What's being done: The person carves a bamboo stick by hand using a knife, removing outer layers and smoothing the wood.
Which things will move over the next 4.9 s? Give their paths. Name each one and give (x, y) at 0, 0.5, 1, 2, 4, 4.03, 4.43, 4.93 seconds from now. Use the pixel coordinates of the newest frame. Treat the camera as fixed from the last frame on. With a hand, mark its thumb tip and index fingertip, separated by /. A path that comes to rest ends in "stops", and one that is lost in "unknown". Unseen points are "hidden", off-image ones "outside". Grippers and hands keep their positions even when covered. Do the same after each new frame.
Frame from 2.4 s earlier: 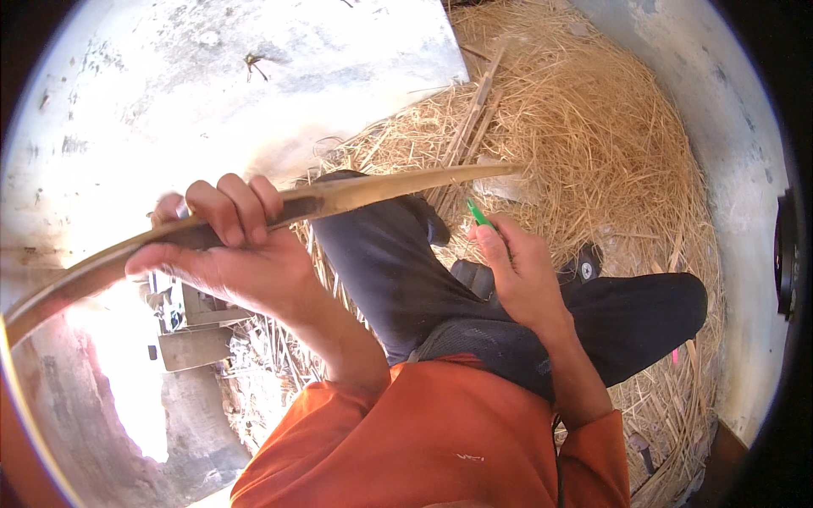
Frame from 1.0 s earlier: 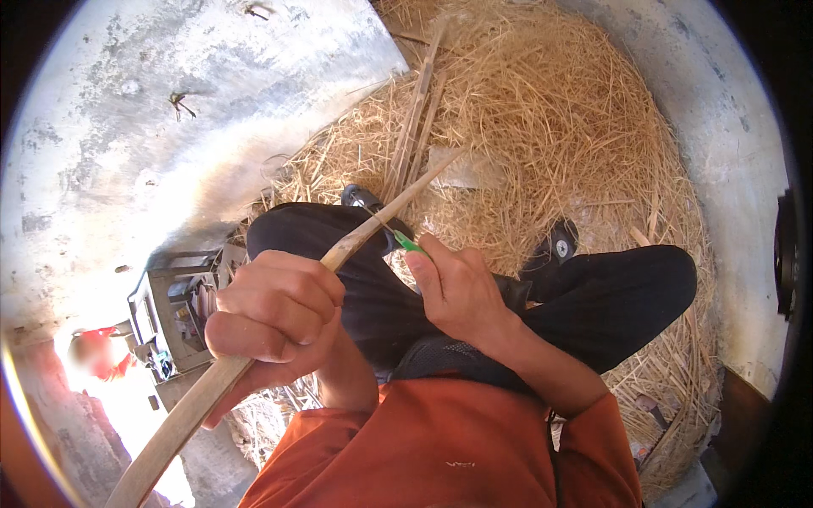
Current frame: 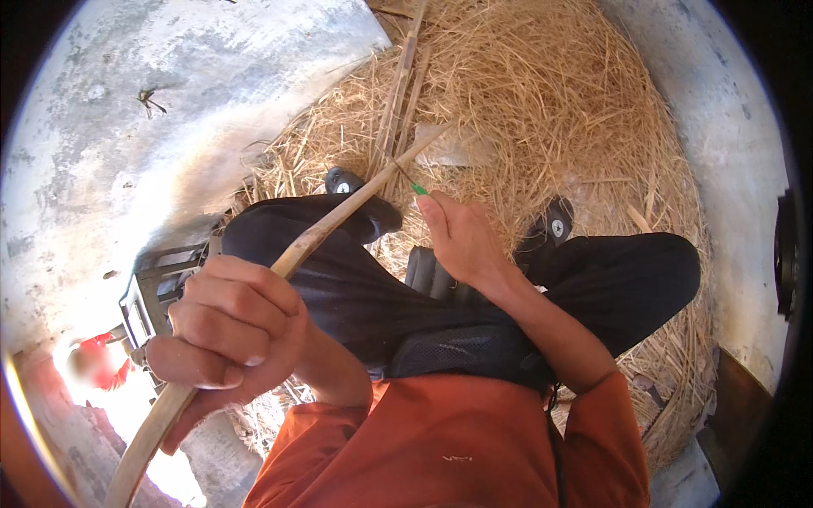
long bamboo strip: (280, 269) (252, 266) (281, 270) (241, 248) (262, 252) (263, 252) (251, 265) (253, 251)
green-handled knife: (415, 187) (404, 177) (492, 173) (472, 144) (410, 177) (405, 181) (417, 163) (419, 157)
left hand: (171, 451)/(225, 369) (155, 393)/(194, 328) (165, 414)/(214, 340) (125, 386)/(173, 335) (155, 420)/(206, 345) (157, 423)/(209, 348) (156, 408)/(206, 343) (144, 396)/(191, 328)
right hand: (423, 199)/(435, 213) (411, 188)/(423, 196) (488, 169)/(489, 176) (469, 143)/(480, 160) (413, 192)/(422, 206) (407, 196)/(416, 210) (421, 171)/(434, 191) (421, 163)/(437, 187)

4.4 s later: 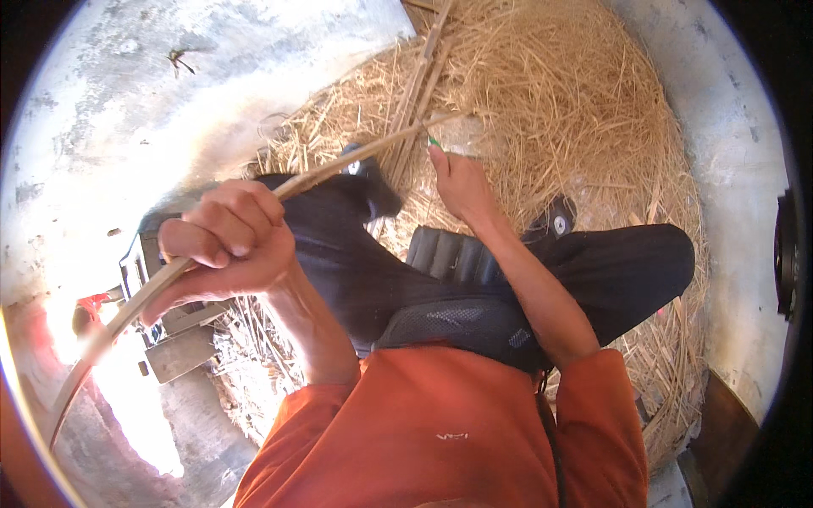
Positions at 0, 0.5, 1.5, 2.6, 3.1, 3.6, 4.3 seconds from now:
long bamboo strip: (274, 196) (277, 187) (306, 172) (334, 183) (246, 251) (245, 260) (226, 235)
green-handled knife: (432, 142) (434, 138) (454, 135) (480, 140) (449, 148) (436, 144) (447, 135)
left hand: (153, 327)/(218, 264) (143, 316)/(206, 250) (148, 275)/(225, 260) (169, 356)/(251, 259) (122, 452)/(159, 369) (111, 473)/(146, 398) (67, 442)/(113, 361)
right hand: (435, 149)/(446, 171) (436, 143)/(449, 168) (460, 143)/(464, 165) (475, 139)/(481, 159) (460, 156)/(468, 173) (445, 157)/(454, 171) (453, 142)/(464, 153)

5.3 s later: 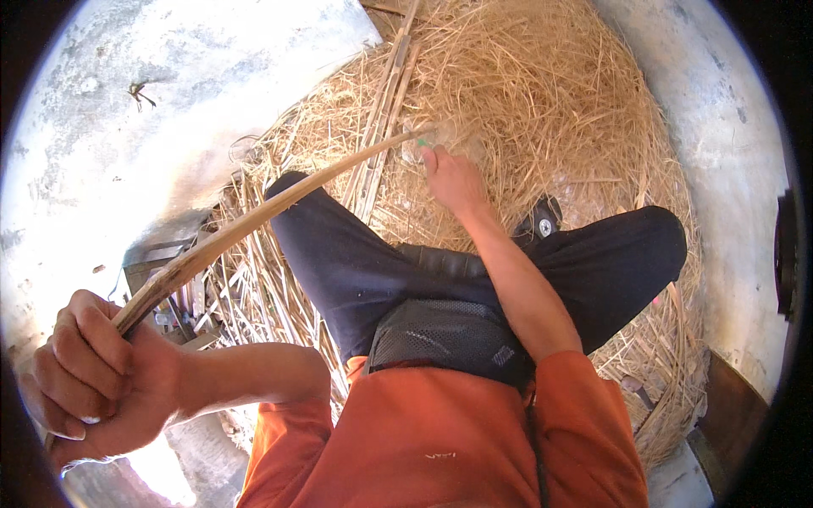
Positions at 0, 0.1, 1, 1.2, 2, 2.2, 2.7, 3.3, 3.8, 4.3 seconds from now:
long bamboo strip: (168, 279) (167, 277) (149, 276) (146, 274) (168, 373) (175, 376) (163, 361) (199, 330) (189, 304) (191, 308)
green-handled knife: (420, 142) (431, 144) (416, 133) (410, 141) (344, 233) (395, 193) (398, 175) (436, 160) (345, 193) (368, 193)
right hand: (436, 152)/(445, 165) (438, 151)/(449, 163) (442, 162)/(450, 166) (458, 186)/(463, 185) (353, 251)/(366, 265) (390, 213)/(401, 226) (398, 192)/(413, 205) (439, 166)/(447, 186) (370, 205)/(375, 219) (380, 209)/(391, 220)

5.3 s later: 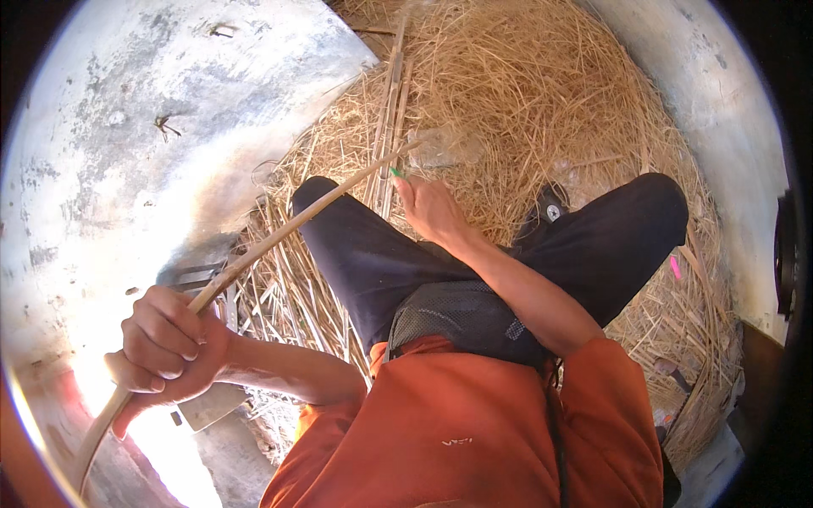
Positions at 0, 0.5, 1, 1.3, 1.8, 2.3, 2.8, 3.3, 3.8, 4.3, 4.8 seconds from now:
long bamboo strip: (222, 281) (222, 268) (210, 260) (205, 274) (165, 172) (177, 82) (257, 152) (258, 177) (253, 188) stops
green-handled knife: (395, 171) (410, 156) (424, 159) (431, 161) (433, 102) (442, 76) (393, 159) (379, 175) (379, 156) (411, 134) (485, 138)
left hand: (117, 421)/(152, 370) (107, 415)/(137, 358) (86, 397)/(115, 332) (94, 400)/(121, 334) (59, 267)/(101, 190) (124, 68)/(154, 68) (141, 264)/(212, 186) (155, 248)/(212, 237) (133, 287)/(197, 236) (132, 279)/(196, 228) (155, 238)/(199, 241)
right hand: (403, 177)/(410, 197) (418, 165)/(427, 188) (451, 179)/(458, 182) (439, 163)/(450, 169) (431, 112)/(457, 142) (446, 90)/(454, 117) (400, 166)/(409, 174) (386, 187)/(398, 186) (381, 166)/(397, 164) (415, 141)/(429, 148) (482, 140)/(493, 146)

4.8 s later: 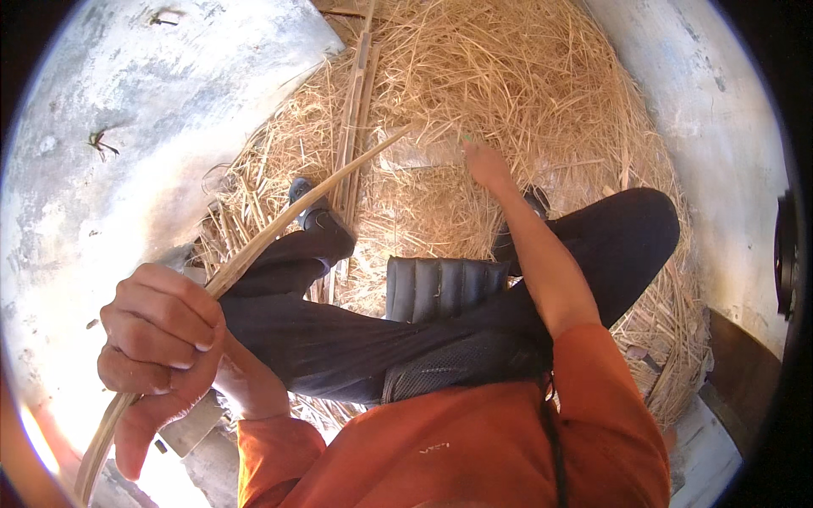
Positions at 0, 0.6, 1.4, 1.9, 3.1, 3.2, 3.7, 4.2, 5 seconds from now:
long bamboo strip: (218, 286) (224, 290) (217, 271) (203, 258) (223, 292) (223, 295) (226, 289) (220, 275) (228, 277)
green-handled knife: (467, 140) (387, 156) (410, 124) (448, 143) (384, 164) (377, 171) (392, 161) (390, 153) (422, 147)
left hand: (125, 423)/(172, 380) (143, 453)/(171, 384) (125, 449)/(155, 359) (88, 423)/(135, 355) (130, 424)/(179, 378) (137, 423)/(183, 381) (136, 420)/(183, 382) (135, 452)/(172, 366) (138, 462)/(175, 371)
right hand: (466, 143)/(474, 148) (397, 162)/(406, 174) (417, 133)/(426, 147) (433, 149)/(441, 156) (386, 180)/(398, 180) (385, 182)/(399, 189) (397, 171)/(410, 186) (396, 167)/(409, 181) (413, 151)/(424, 163)

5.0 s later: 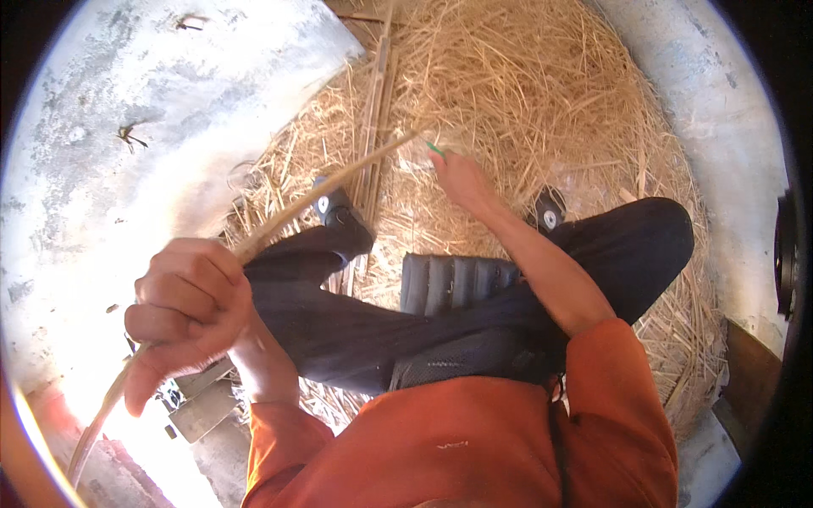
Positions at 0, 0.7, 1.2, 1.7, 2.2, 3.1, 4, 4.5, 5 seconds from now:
long bamboo strip: (243, 253) (236, 251) (225, 239) (232, 255) (245, 269) (240, 264) stops
green-handled knife: (433, 149) (447, 142) (434, 135) (437, 116) (343, 224) (337, 218) (391, 171) (380, 171) (422, 150)
left hand: (140, 411)/(187, 329) (131, 396)/(173, 320) (113, 380)/(161, 308) (136, 400)/(180, 327) (159, 348)/(200, 347) (135, 387)/(196, 335) (142, 386)/(192, 342) (149, 421)/(190, 337) (146, 416)/(187, 339)
right hand: (423, 152)/(436, 165) (428, 152)/(445, 158) (444, 146)/(450, 147) (440, 125)/(452, 135) (351, 240)/(373, 241) (357, 226)/(376, 225) (392, 185)/(409, 194) (395, 184)/(410, 186) (417, 159)/(427, 169)

